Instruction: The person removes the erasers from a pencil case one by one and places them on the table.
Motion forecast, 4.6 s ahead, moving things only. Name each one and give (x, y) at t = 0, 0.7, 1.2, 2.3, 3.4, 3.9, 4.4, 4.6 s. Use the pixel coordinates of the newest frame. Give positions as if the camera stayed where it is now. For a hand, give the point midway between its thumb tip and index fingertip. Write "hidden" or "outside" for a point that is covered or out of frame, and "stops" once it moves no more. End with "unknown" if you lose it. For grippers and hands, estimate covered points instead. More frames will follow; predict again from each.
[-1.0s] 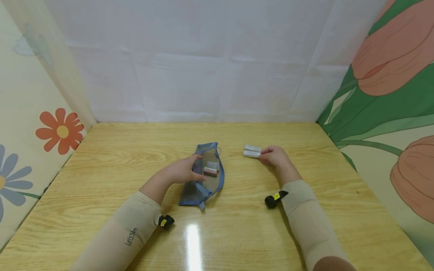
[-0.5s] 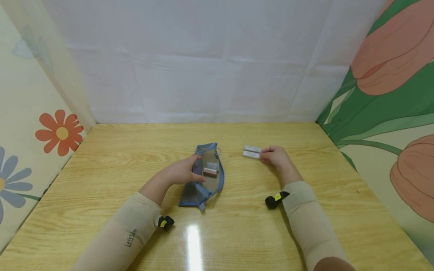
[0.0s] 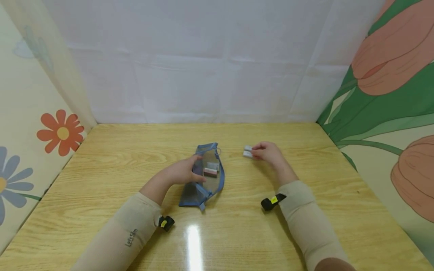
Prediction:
pink eraser: (210, 174) (210, 174) (210, 174) (210, 180) (227, 163) (240, 158) (246, 160) (245, 160)
right hand: (244, 151) (218, 162) (208, 173) (206, 181) (225, 162) (237, 157) (242, 159) (242, 160)

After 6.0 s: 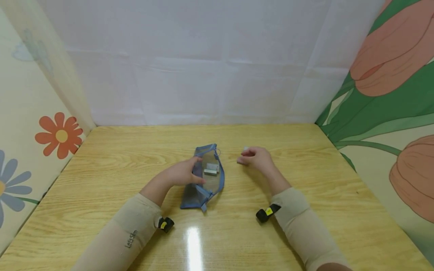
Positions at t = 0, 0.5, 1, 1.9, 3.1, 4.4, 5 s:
green and white eraser: (211, 172) (211, 172) (211, 172) (209, 173) (209, 175) (222, 163) (248, 156)
right hand: (233, 157) (214, 166) (208, 172) (207, 176) (206, 177) (220, 165) (245, 158)

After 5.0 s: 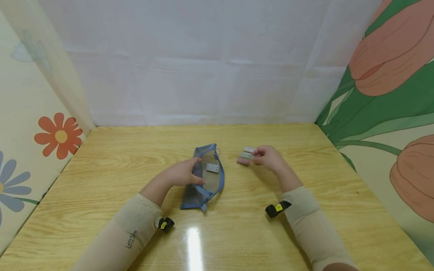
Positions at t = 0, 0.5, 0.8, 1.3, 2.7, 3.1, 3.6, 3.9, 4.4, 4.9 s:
green and white eraser: (248, 156) (255, 161) stops
wide gray-white eraser: (213, 168) (213, 168) (213, 168) (213, 168) (213, 168) (214, 168) (214, 169) (216, 170) (222, 163) (245, 158)
right hand: (245, 158) (253, 163) (253, 163) (253, 164) (209, 170) (210, 171) (212, 173) (213, 172) (220, 166) (243, 161)

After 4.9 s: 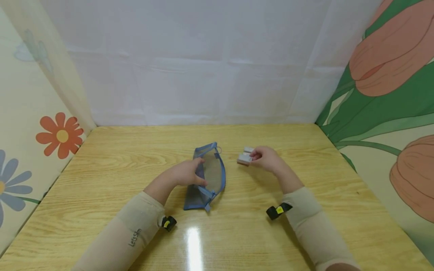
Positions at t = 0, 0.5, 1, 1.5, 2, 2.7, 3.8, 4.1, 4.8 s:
wide gray-white eraser: (245, 158) (254, 168) stops
left hand: (199, 171) (194, 169) (194, 165) (191, 178) (195, 170) (194, 168) (185, 176) (186, 170) (192, 168)
right hand: (243, 160) (253, 170) (254, 169) (252, 164) (234, 165) (209, 182) (210, 185) (209, 184) (206, 177)

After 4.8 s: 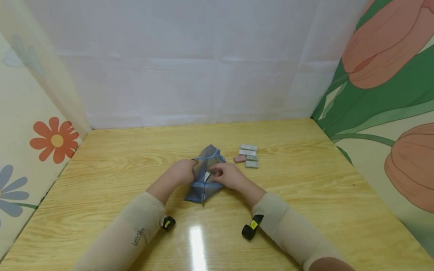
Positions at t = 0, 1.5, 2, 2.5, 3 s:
small white eraser: (207, 176) (223, 167) (240, 157) (238, 163) (238, 164)
right hand: (203, 175) (220, 167) (238, 158) (236, 164) (236, 166)

